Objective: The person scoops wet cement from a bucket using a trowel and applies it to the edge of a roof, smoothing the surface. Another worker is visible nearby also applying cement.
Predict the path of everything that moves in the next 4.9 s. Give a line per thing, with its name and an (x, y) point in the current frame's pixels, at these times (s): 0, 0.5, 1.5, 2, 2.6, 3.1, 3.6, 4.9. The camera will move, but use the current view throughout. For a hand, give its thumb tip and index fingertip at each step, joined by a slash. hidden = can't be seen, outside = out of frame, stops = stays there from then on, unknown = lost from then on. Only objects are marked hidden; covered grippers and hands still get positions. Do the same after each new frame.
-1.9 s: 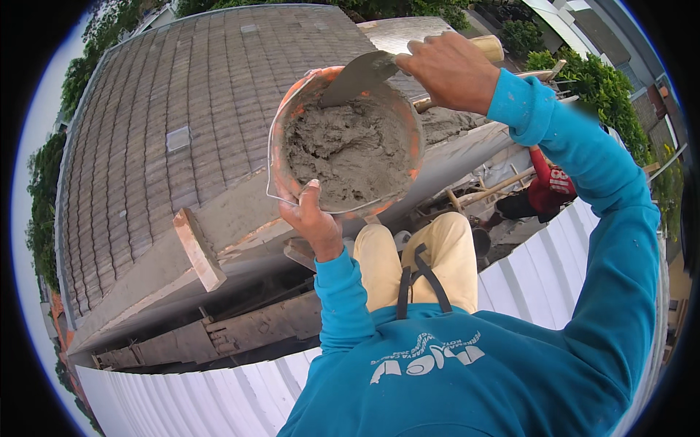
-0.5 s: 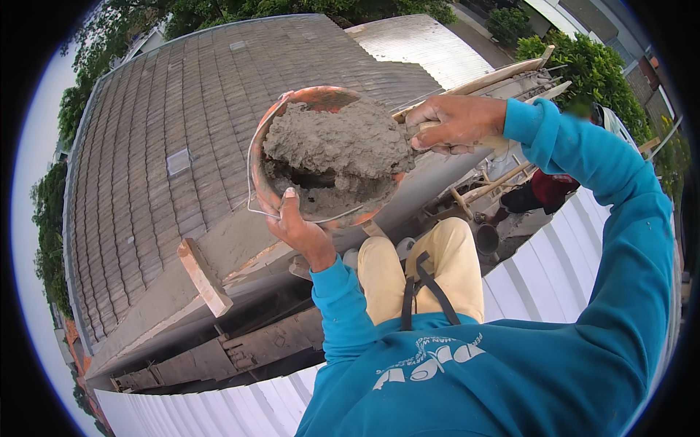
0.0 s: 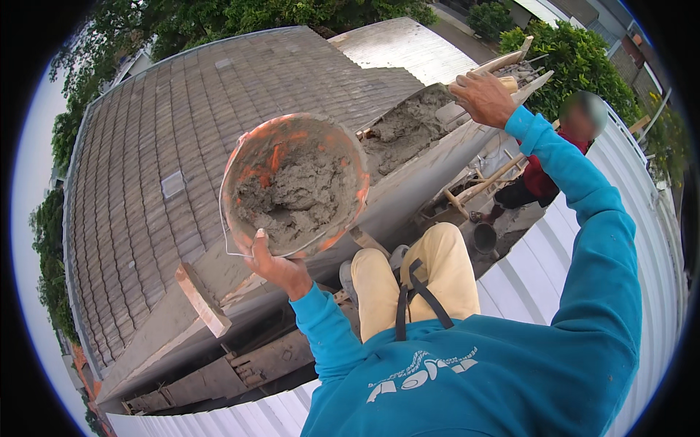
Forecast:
orange cement bucket: (295, 186) (290, 191) (294, 191) (302, 193) (292, 201) (296, 194) (308, 188) (298, 189)
wooden-handled trowel: (446, 101) (457, 130) (474, 138) (397, 93) (338, 176) (355, 195) (366, 180) (476, 97)
left hand: (260, 234)/(242, 213) (261, 246)/(237, 227) (259, 241)/(238, 220) (278, 236)/(244, 208) (279, 251)/(245, 218) (281, 227)/(243, 200) (285, 219)/(245, 188) (262, 238)/(242, 219)
right hand: (462, 102)/(451, 86) (464, 129)/(476, 141) (481, 144)/(495, 153) (444, 105)/(430, 80) (373, 188)/(358, 171) (369, 211)/(370, 187) (372, 198)/(363, 167) (500, 116)/(496, 99)

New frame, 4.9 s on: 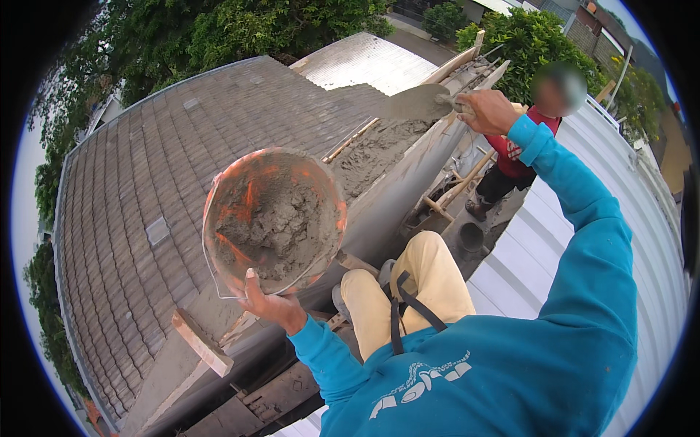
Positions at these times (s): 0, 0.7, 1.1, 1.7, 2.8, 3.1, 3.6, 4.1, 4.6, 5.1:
orange cement bucket: (275, 223) (279, 221) (281, 219) (285, 224) (241, 233) (234, 230) (248, 189) (222, 248) (218, 306) (230, 331)
wooden-handled trowel: (437, 103) (460, 91) (434, 104) (301, 132) (306, 224) (298, 243) (326, 169) (409, 121) (445, 103) (413, 158)
left hand: (247, 275)/(226, 258) (256, 275)/(232, 257) (261, 270)/(240, 251) (279, 273)/(241, 244) (224, 272)/(196, 222) (227, 256)/(196, 225) (229, 210)/(207, 188) (194, 294)/(180, 280) (200, 361)/(187, 352) (222, 381)/(205, 382)
right hand: (465, 118)/(458, 101) (478, 96)/(478, 93) (452, 102)/(452, 102) (339, 126)/(331, 122) (333, 239)/(326, 221) (308, 261)/(303, 241) (332, 187)/(337, 172) (408, 123)/(403, 133) (448, 103)/(447, 111) (418, 158)/(425, 167)

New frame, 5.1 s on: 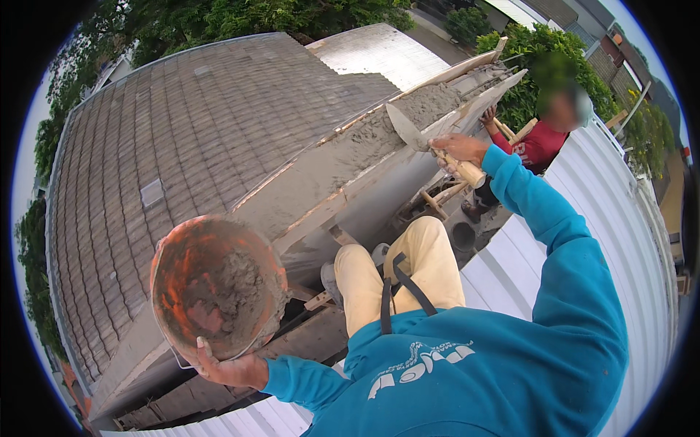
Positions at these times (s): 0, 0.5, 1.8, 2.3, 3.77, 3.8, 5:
orange cement bucket: (219, 288) (218, 304) (215, 284) (202, 248) (196, 307) (196, 308) hidden
wooden-handled trowel: (424, 142) (444, 121) (285, 249) (258, 254) (440, 136) (444, 134) (454, 105)
left hand: (204, 341)/(186, 341) (202, 362)/(180, 352) (202, 328)/(170, 291) (187, 306)/(164, 286) (168, 351)/(154, 338) (169, 354)/(155, 341) unknown
right hand: (429, 142)/(434, 153) (454, 137)/(460, 129) (314, 248)/(292, 236) (289, 273)/(273, 250) (460, 151)/(462, 144) (462, 148)/(465, 143) (460, 106)/(466, 122)

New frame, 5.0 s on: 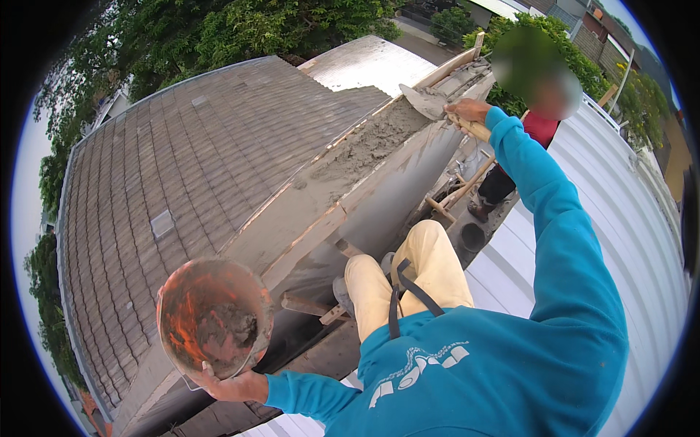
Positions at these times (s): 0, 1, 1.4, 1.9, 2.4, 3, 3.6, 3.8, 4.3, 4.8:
orange cement bucket: hidden hidden hidden hidden (217, 322) (221, 314) (214, 348) (217, 340) (221, 326) (225, 330)
wooden-handled trowel: (437, 108) (323, 201) (386, 150) (419, 121) (436, 124) (464, 125) (430, 81) (428, 84) (410, 120) (431, 128)
right hand: (443, 108)/(451, 123) (342, 213)/(351, 202) (404, 164)/(414, 154) (431, 136)/(442, 132) (447, 136)/(457, 136) (473, 133)/(483, 138) (442, 93)/(449, 86) (442, 91)/(440, 87) (424, 131)/(431, 123) (436, 129)/(449, 141)

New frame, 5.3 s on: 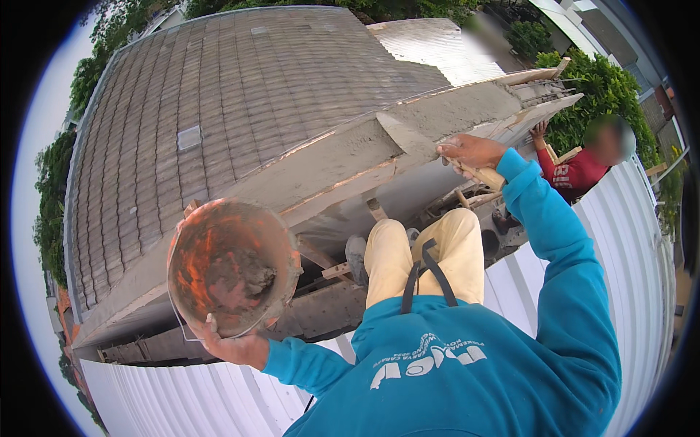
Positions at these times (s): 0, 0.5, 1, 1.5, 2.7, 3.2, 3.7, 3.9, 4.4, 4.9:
orange cement bucket: (233, 269) (226, 280) (222, 287) (218, 290) (219, 279) (260, 190) (278, 201) (293, 200) (310, 176) (330, 193)
wooden-handled trowel: (427, 146) (402, 113) (409, 150) (313, 181) (504, 117) (489, 105) (336, 170) (343, 138) (355, 129) (340, 208)
left hand: (203, 320)/(180, 301) (204, 333)/(185, 317) (207, 348)/(188, 337) (204, 346)/(184, 341) (196, 348)/(170, 330) (228, 251)/(195, 220) (242, 258)/(209, 213) (257, 251)/(224, 208) (282, 224)/(253, 199) (284, 241)/(260, 201)
right hand: (437, 149)/(449, 161) (422, 131)/(423, 118) (416, 157)/(423, 164) (328, 199)/(334, 193) (510, 132)/(515, 135) (516, 148)/(518, 126) (389, 194)/(355, 173) (389, 174)/(374, 147) (371, 166)/(365, 141) (384, 218)/(360, 196)

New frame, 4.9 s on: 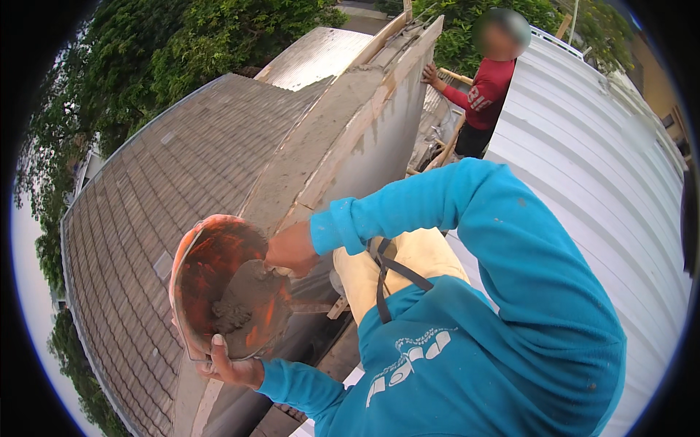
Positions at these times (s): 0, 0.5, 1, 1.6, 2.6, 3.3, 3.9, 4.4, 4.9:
orange cement bucket: (230, 287) (198, 253) (208, 232) (218, 206) (198, 261) (200, 318) (205, 321) (211, 332) (213, 335)
wooden-handled trowel: (260, 284) (244, 281) (251, 234) (273, 189) (356, 81) (396, 95) (394, 69) (390, 42) (394, 55)
left hand: (217, 340)/(191, 321) (196, 292)/(174, 277) (180, 266)/(169, 261) (186, 236)/(178, 231) (178, 305)/(164, 300) (202, 363)/(178, 370) (191, 376)/(183, 365) (199, 383)/(189, 378) (200, 387)/(193, 379)
right hand: (298, 270)/(272, 264) (267, 296)/(263, 288) (276, 255)/(267, 233) (287, 211)/(292, 198) (361, 77)/(364, 86) (411, 116)/(415, 110) (418, 79)/(411, 72) (392, 57)/(394, 51) (403, 65)/(404, 61)

